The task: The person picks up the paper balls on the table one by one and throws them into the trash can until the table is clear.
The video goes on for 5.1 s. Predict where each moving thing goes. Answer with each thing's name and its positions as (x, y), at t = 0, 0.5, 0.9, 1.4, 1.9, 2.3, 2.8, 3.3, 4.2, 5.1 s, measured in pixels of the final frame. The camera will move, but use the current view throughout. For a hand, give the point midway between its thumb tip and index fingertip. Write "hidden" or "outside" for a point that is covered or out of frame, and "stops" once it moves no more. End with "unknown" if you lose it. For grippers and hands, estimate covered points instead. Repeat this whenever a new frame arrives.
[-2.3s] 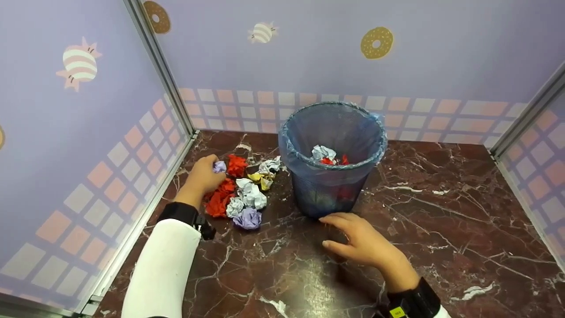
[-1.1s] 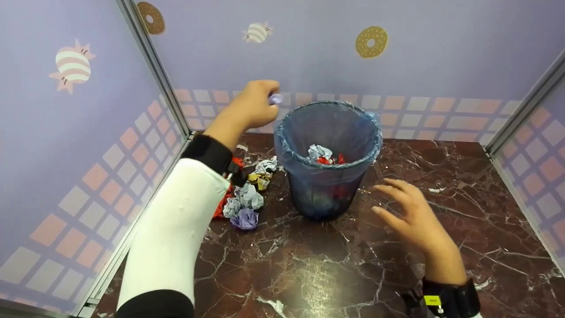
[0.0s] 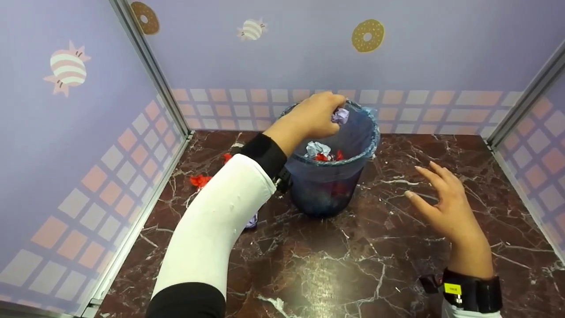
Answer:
red paper ball: (200, 181) (200, 181) (200, 181) (200, 181) (200, 181) (200, 181) (202, 184) (200, 193) (192, 196) (179, 165)

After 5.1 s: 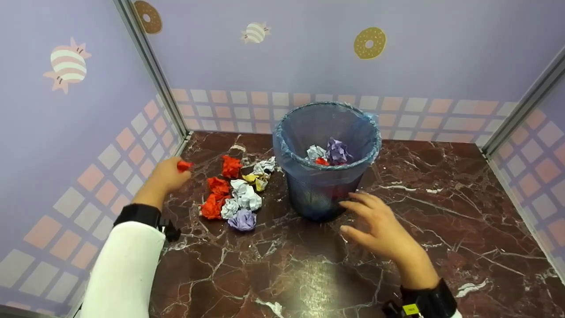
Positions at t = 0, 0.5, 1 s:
red paper ball: (184, 166) (212, 124) (284, 101)
left hand: (185, 167) (213, 129) (276, 108)
right hand: (339, 212) (375, 196) (398, 191)

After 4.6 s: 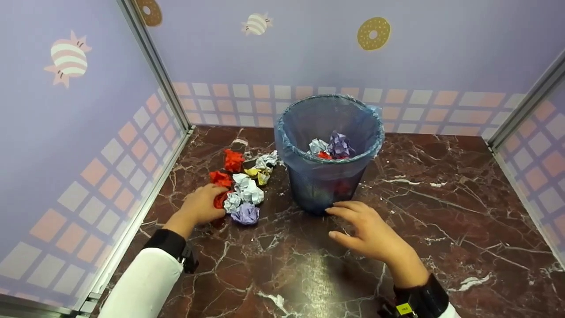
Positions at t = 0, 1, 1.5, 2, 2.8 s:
red paper ball: (220, 201) (214, 206) (209, 198) (208, 163) (293, 100)
left hand: (223, 195) (211, 208) (205, 200) (205, 166) (279, 107)
right hand: (325, 219) (327, 218) (330, 216) (353, 202) (397, 186)

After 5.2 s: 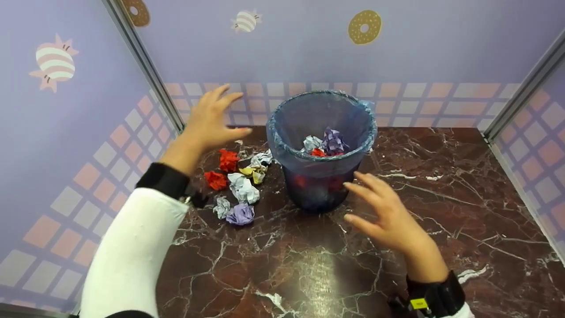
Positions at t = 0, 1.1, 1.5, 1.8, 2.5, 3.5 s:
small pale blue paper ball: (222, 208) (221, 209) (216, 211) (214, 211) (210, 183) (292, 99)

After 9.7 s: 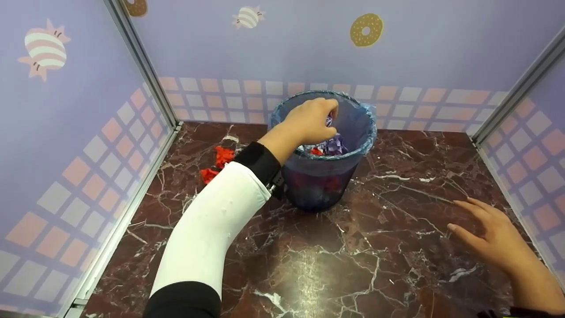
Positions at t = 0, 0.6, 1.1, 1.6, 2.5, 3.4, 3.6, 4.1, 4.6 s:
purple paper ball: (329, 120) (308, 149) stops
pale blue-white paper ball: (239, 193) (239, 193) (239, 193) (239, 193) (245, 199) (243, 196) (244, 196) (243, 197) (245, 168)
left hand: (330, 123) (321, 99) (258, 110) (247, 170) (246, 196) (244, 193) (243, 194) (245, 195) (249, 166)
right hand: (447, 211) (423, 199) (358, 197) (304, 227) (290, 240) (288, 240) (289, 238) (297, 234) (332, 216)

